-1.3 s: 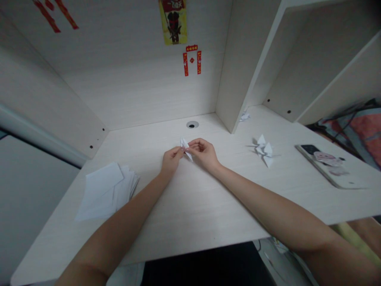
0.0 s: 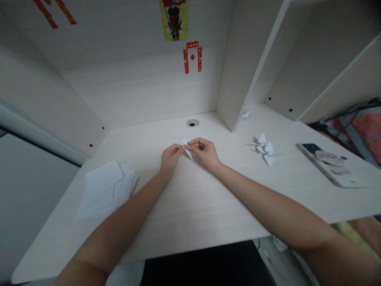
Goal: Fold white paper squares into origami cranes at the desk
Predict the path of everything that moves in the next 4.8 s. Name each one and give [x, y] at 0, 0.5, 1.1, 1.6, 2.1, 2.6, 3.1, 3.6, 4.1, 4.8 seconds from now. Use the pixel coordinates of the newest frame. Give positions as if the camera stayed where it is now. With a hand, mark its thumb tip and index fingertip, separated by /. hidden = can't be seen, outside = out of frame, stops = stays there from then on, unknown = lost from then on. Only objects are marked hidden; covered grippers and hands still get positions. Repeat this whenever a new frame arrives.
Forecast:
left hand: [186, 147]/[186, 152] [184, 145]/[185, 149] [184, 145]/[185, 149] [183, 146]/[186, 148] [183, 146]/[185, 149] [185, 146]/[187, 145] [180, 144]/[184, 149] [182, 145]/[184, 143] stops

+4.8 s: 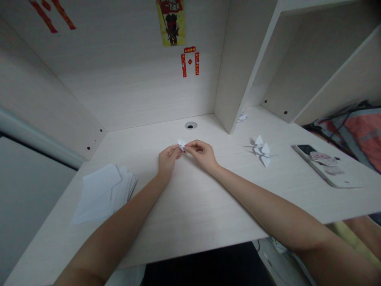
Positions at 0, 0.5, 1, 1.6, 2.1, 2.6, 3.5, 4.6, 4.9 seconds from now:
left hand: [181, 147]/[182, 147] [180, 146]/[181, 146] [183, 148]/[183, 147] [183, 148]/[183, 149] [182, 148]/[183, 150] [182, 147]/[183, 150] [180, 148]/[181, 149] [183, 148]/[185, 147] [188, 152]/[189, 147]

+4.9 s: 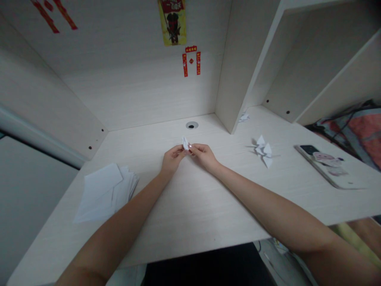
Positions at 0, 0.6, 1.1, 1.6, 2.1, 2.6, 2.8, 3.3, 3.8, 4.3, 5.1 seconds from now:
left hand: [189, 151]/[190, 147] [189, 151]/[188, 145] [187, 151]/[184, 144] [186, 150]/[183, 145] [187, 151]/[185, 145] [188, 151]/[186, 146] [189, 151]/[188, 149] [189, 152]/[188, 155] [189, 151]/[189, 151] [191, 153]/[189, 155] [192, 155]/[181, 161]
right hand: [188, 146]/[188, 154] [189, 148]/[186, 149] [189, 148]/[187, 149] [186, 149]/[186, 149] [187, 148]/[186, 148] [188, 146]/[188, 148] [188, 147]/[188, 149] [188, 147]/[189, 151] [188, 147]/[189, 151] [192, 143]/[188, 143] [189, 146]/[187, 148]

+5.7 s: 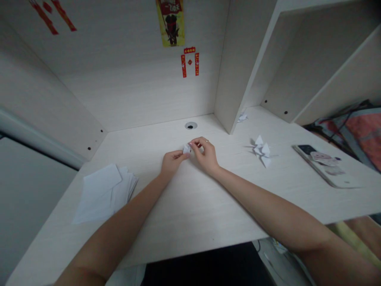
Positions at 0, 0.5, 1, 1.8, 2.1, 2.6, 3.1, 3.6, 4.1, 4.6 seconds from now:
left hand: [190, 155]/[186, 160] [186, 151]/[186, 155] [185, 149]/[185, 154] stops
right hand: [191, 144]/[190, 147] [194, 141]/[193, 144] [194, 141]/[193, 144] [191, 144]/[188, 143] [191, 144]/[188, 144] [191, 143]/[189, 143] [190, 143]/[189, 144] [191, 144]/[189, 139] [191, 144]/[189, 142] [192, 145]/[190, 144]

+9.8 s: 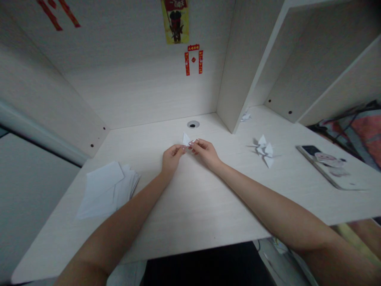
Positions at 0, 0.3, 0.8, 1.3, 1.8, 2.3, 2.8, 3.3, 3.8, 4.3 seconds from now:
left hand: [185, 148]/[187, 149] [186, 148]/[187, 149] [179, 144]/[181, 143] [180, 144]/[182, 147] stops
right hand: [190, 144]/[192, 150] [188, 146]/[190, 149] [185, 153]/[191, 157] [185, 153]/[192, 157] [187, 150]/[192, 156] [189, 146]/[191, 152] [190, 144]/[193, 151] stops

